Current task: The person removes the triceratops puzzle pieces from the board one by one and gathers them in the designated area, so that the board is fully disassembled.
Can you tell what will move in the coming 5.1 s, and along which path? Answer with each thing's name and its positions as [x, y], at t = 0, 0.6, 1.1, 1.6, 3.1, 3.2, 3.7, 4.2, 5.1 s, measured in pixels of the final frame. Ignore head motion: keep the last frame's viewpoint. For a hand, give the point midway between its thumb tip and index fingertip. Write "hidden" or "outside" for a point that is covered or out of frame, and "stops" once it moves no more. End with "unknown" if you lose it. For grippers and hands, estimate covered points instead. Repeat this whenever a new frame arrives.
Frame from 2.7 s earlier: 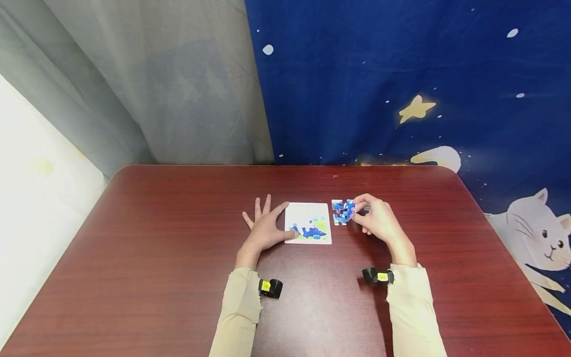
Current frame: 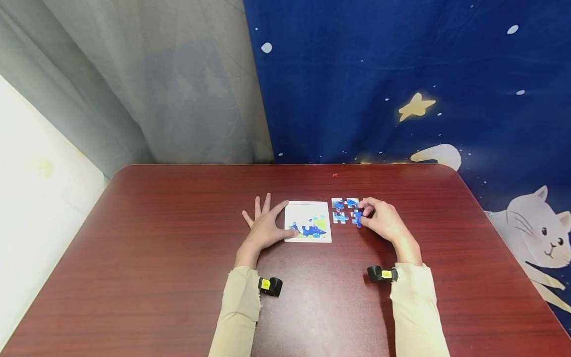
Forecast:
pale yellow-green puzzle piece: [319, 221] [319, 221] [320, 221] [319, 220] [375, 212] [374, 213] stops
right hand: [355, 214] [316, 223] [317, 223] [316, 222] [375, 214] [373, 215] [373, 218] [374, 216] [296, 234]

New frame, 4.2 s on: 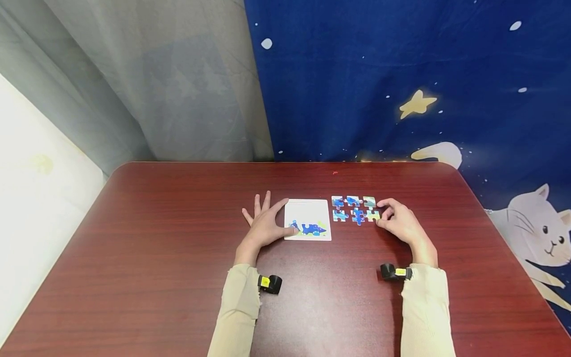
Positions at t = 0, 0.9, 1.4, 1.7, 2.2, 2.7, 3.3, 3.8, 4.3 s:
right hand: [374, 214] [296, 232] stops

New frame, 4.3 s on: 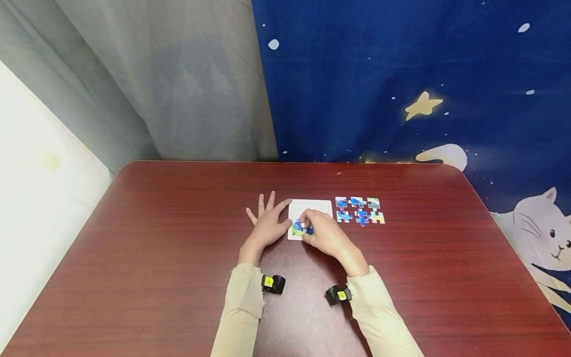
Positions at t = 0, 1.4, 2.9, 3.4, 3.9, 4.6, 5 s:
green and blue corner puzzle piece: [299, 228] [344, 231] hidden hidden hidden hidden hidden
right hand: [297, 230] [345, 234] [321, 232] [311, 234] stops

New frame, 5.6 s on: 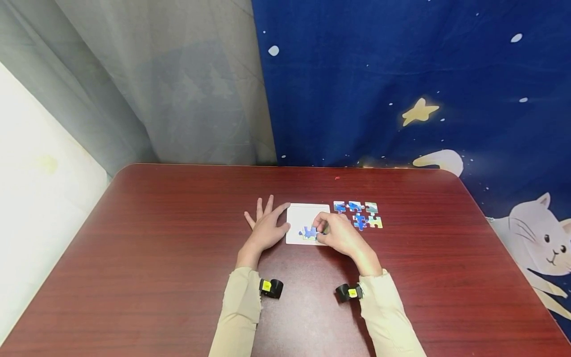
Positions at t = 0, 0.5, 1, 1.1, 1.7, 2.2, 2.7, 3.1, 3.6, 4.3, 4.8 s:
blue puzzle piece with pale edge: [309, 233] [322, 227] [343, 225] [346, 226] [354, 228] [358, 227] [362, 234] [363, 236] [363, 238] hidden hidden
right hand: [312, 233] [324, 228] [347, 228] [349, 228] [356, 230] [360, 227] [364, 234] [365, 237] [366, 238] [324, 236] [317, 238]

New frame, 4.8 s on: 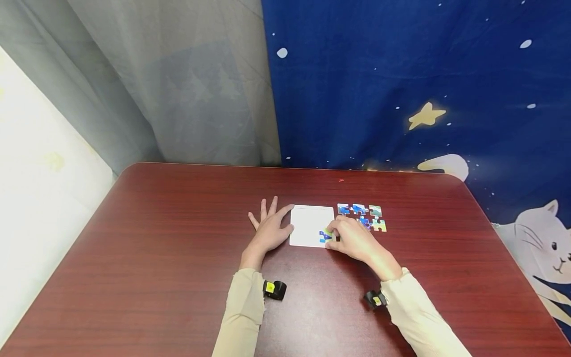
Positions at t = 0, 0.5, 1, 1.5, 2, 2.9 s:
yellow corner puzzle piece with blue tail: [326, 236] [325, 235] [325, 235] [338, 229] [378, 226] [387, 242]
right hand: [321, 240] [322, 239] [323, 239] [337, 232] [378, 229] [386, 243]

